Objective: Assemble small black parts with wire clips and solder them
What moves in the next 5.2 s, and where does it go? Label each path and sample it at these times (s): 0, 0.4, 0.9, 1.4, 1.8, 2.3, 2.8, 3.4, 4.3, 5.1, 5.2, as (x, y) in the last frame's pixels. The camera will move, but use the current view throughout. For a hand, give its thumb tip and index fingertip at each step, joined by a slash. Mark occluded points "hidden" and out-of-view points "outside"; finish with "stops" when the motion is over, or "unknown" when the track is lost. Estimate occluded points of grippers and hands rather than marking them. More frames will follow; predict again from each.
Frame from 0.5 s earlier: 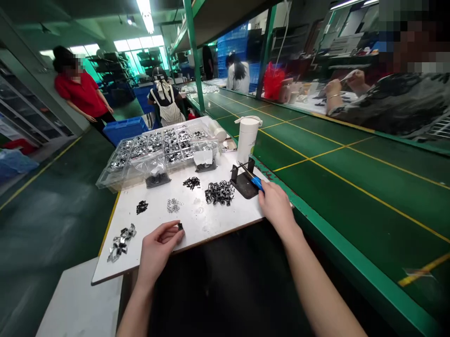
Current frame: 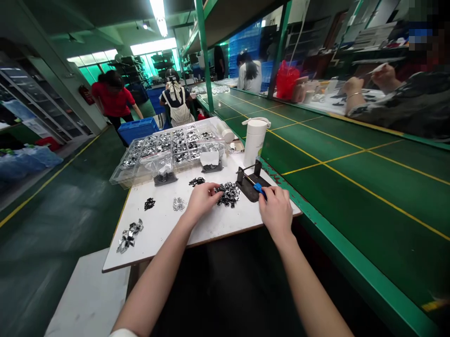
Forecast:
blue-handled soldering iron: (260, 190) (259, 192) (251, 194) stops
left hand: (223, 192)/(223, 188) (176, 223)/(181, 218) (132, 235)/(133, 232) (146, 225)/(145, 222) (142, 225)/(143, 228) (175, 220)/(178, 219) (176, 219)/(179, 217) (173, 216)/(176, 212) (177, 221)/(180, 214) stops
right hand: (263, 194)/(260, 190) (261, 194)/(262, 189) (216, 225)/(211, 222) (214, 225)/(209, 225) (214, 226)/(209, 224) (193, 210)/(189, 209) (186, 203)/(186, 208) (180, 211)/(182, 211) (179, 220)/(178, 218) stops

